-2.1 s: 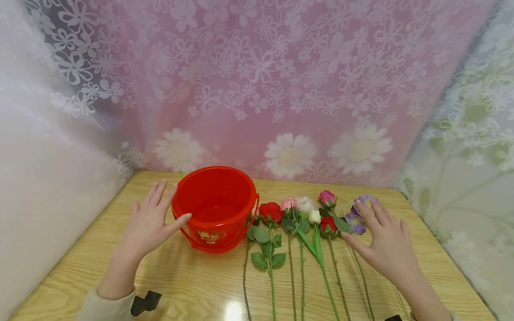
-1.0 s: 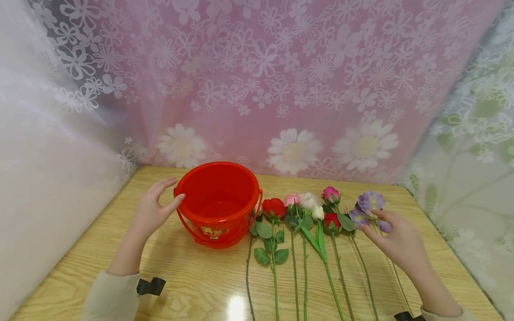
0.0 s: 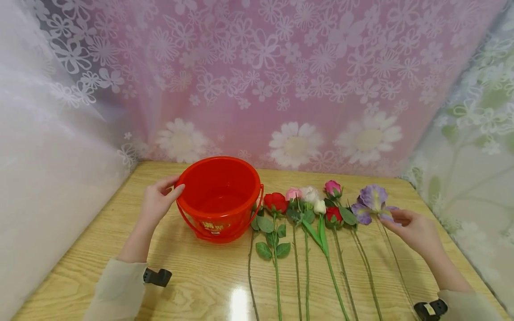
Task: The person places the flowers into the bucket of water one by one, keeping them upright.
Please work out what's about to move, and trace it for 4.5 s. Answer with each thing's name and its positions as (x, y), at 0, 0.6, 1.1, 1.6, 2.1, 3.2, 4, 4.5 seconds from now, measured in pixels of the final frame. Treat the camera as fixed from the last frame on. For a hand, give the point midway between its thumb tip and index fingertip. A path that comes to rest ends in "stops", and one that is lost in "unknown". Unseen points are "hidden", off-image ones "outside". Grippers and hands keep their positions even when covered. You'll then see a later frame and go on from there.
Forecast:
purple iris: (374, 204) (374, 204) (374, 204) (374, 204) (374, 205) (386, 195) (389, 182) (387, 171)
right hand: (389, 216) (390, 227) (390, 232) (391, 235) (386, 236) (398, 228) (402, 220) (395, 211)

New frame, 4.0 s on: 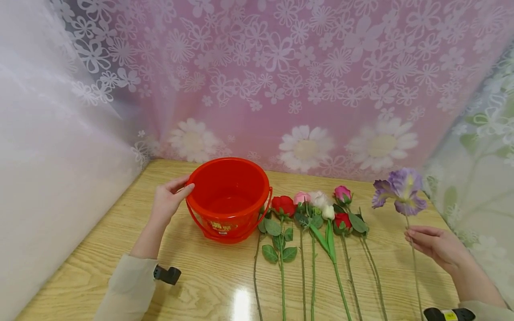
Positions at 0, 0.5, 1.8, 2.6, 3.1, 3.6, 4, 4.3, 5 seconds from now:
purple iris: (402, 191) (400, 180) (388, 159) (381, 136) (375, 113) (380, 103) (389, 95) (391, 89) (373, 87)
right hand: (414, 229) (407, 221) (380, 203) (367, 184) (357, 165) (355, 151) (357, 140) (355, 133) (331, 132)

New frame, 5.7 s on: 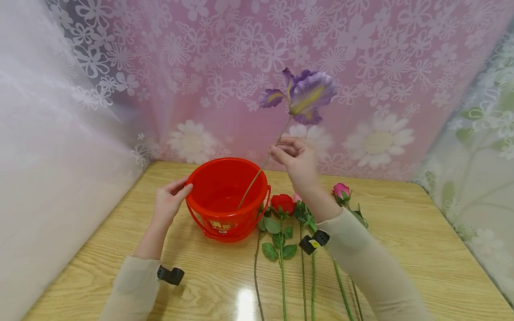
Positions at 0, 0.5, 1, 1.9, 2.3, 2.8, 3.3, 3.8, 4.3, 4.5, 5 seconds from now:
purple iris: (301, 96) (274, 110) (259, 121) (249, 134) (245, 133) (243, 132) (231, 133) stops
right hand: (279, 144) (263, 158) (255, 168) (248, 179) (246, 178) (245, 176) (247, 176) (256, 178) (270, 184) (274, 185) (282, 191)

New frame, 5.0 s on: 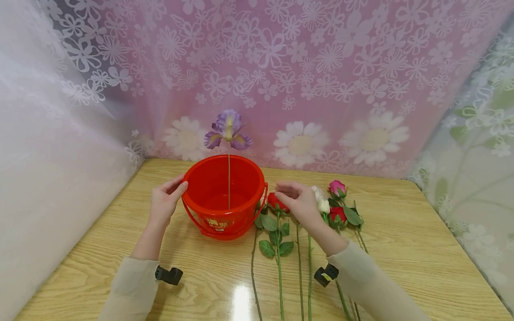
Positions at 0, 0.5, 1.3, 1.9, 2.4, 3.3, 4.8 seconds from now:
right hand: (280, 189) (294, 196) (328, 209) (345, 215) (359, 218) (365, 228) (363, 239)

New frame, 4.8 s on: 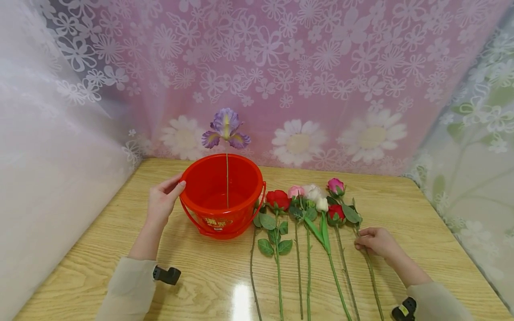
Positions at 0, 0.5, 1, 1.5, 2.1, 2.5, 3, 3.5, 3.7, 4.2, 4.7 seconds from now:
deep pink rose: (352, 216) (352, 216) (354, 214) (360, 207) (368, 197) (378, 188) (383, 182) (392, 168) (394, 162) (385, 153) (374, 142)
right hand: (361, 236) (362, 234) (365, 234) (367, 229) (375, 221) (383, 214) (385, 207) (391, 194) (391, 190) (378, 180) (366, 169)

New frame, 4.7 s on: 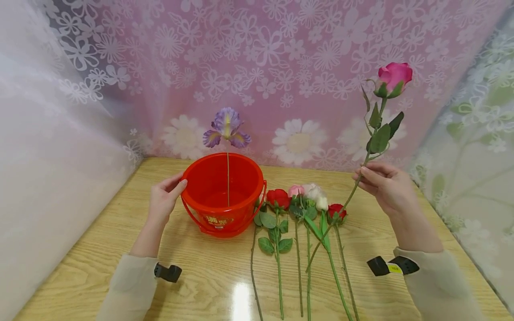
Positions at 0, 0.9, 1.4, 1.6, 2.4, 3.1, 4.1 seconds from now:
deep pink rose: (373, 141) (372, 123) (382, 117) (386, 114) (342, 113) (286, 125) (260, 130)
right hand: (366, 168) (357, 149) (363, 139) (363, 134) (323, 135) (279, 149) (259, 153)

